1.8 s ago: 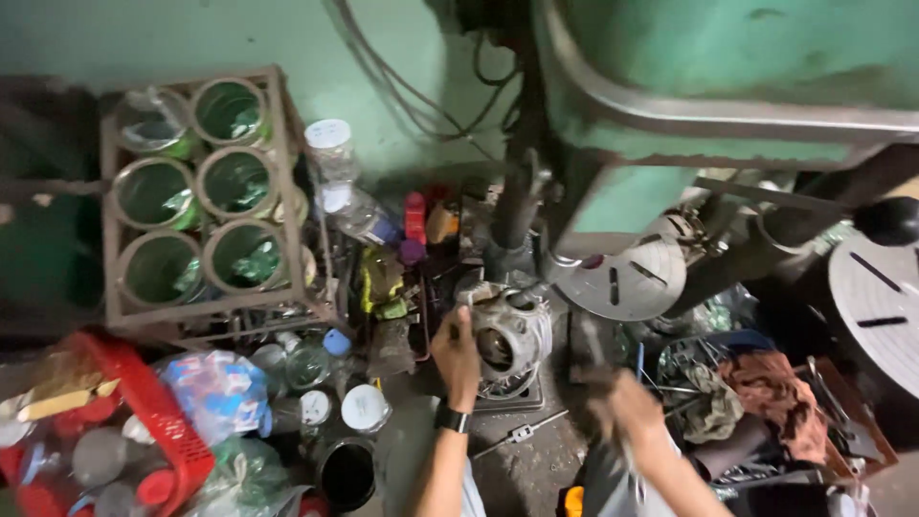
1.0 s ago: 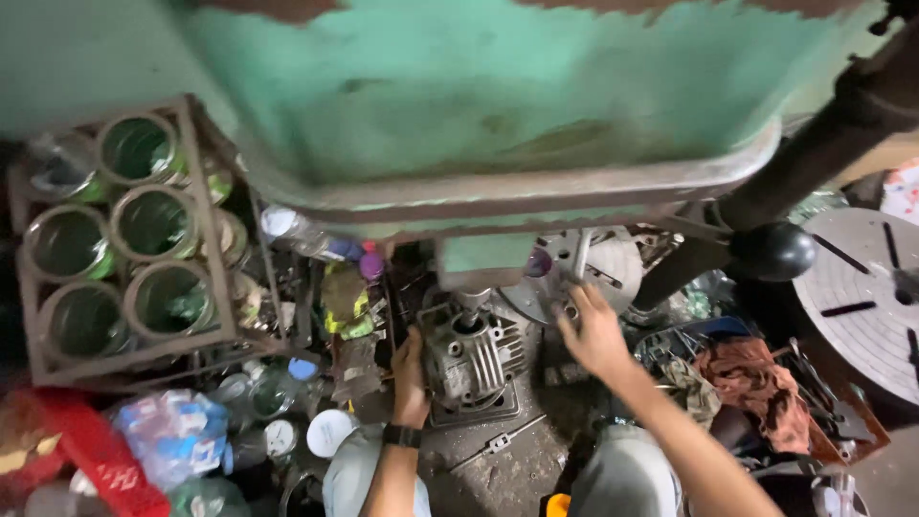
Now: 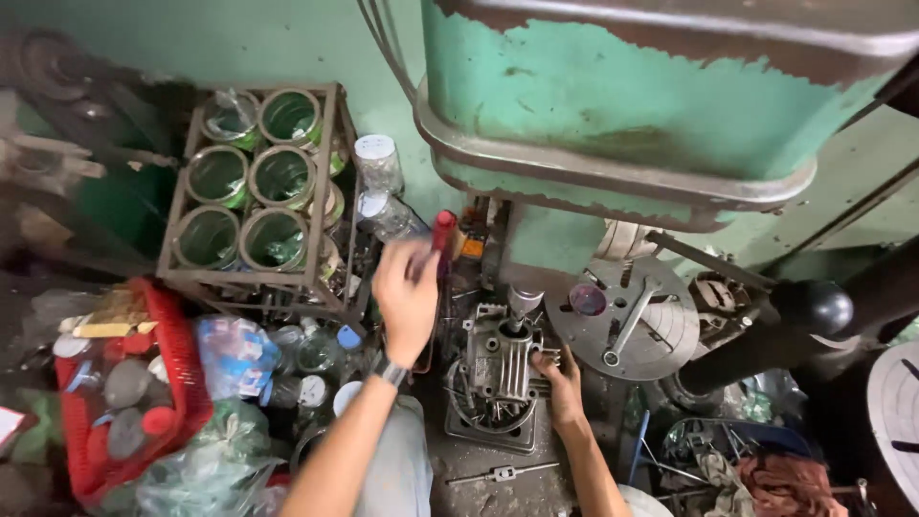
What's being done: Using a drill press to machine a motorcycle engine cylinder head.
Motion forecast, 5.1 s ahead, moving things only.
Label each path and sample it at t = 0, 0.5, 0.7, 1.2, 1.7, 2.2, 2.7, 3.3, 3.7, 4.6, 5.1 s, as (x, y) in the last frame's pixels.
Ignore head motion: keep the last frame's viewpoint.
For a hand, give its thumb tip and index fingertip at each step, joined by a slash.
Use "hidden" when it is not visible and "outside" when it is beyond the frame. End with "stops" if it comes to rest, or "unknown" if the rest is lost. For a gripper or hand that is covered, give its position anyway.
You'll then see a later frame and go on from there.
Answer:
left hand: (434, 257)/(425, 243) (497, 179)/(512, 162) (500, 181)/(509, 171) (551, 357)/(543, 349) (592, 313)/(586, 295) (588, 319)/(587, 291) (552, 335)/(598, 345) (473, 318)/(489, 317) (471, 315)/(502, 320) stops
right hand: (536, 358)/(542, 334) (537, 358)/(543, 335) (538, 357)/(543, 335) (540, 359)/(547, 337) (526, 353)/(529, 357) (559, 345)/(555, 342) (538, 357)/(532, 349) (546, 356)/(549, 343) stops

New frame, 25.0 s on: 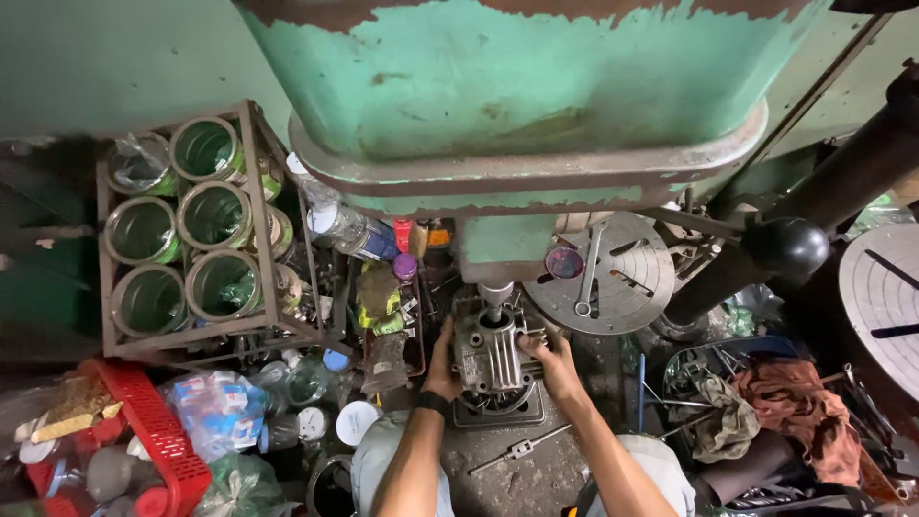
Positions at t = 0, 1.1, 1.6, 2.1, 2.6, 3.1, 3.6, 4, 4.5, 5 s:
finned metal cylinder head: (491, 352) (488, 351) (487, 351) (486, 348) (483, 346) (486, 357) (473, 354) (469, 352) (465, 346) (456, 350)
silver combination wrench: (589, 269) (589, 269) (589, 269) (589, 269) (589, 269) (607, 256) (598, 296) (604, 286) stops
left hand: (448, 317)/(477, 315) (448, 315)/(478, 314) (446, 315)/(474, 313) (445, 314)/(470, 313) (431, 345)/(435, 344) (611, 308)/(587, 274) (611, 327)/(604, 325) (565, 268)/(556, 246) (563, 289)/(559, 269) (578, 293)/(576, 282)
right hand: (524, 340)/(522, 322) (523, 337)/(525, 322) (521, 337)/(518, 323) (519, 335)/(518, 322) (515, 337)/(514, 320) (554, 347)/(537, 313) (501, 338)/(508, 312) (504, 334)/(510, 319) (494, 336)/(502, 336) (521, 339)/(517, 333)

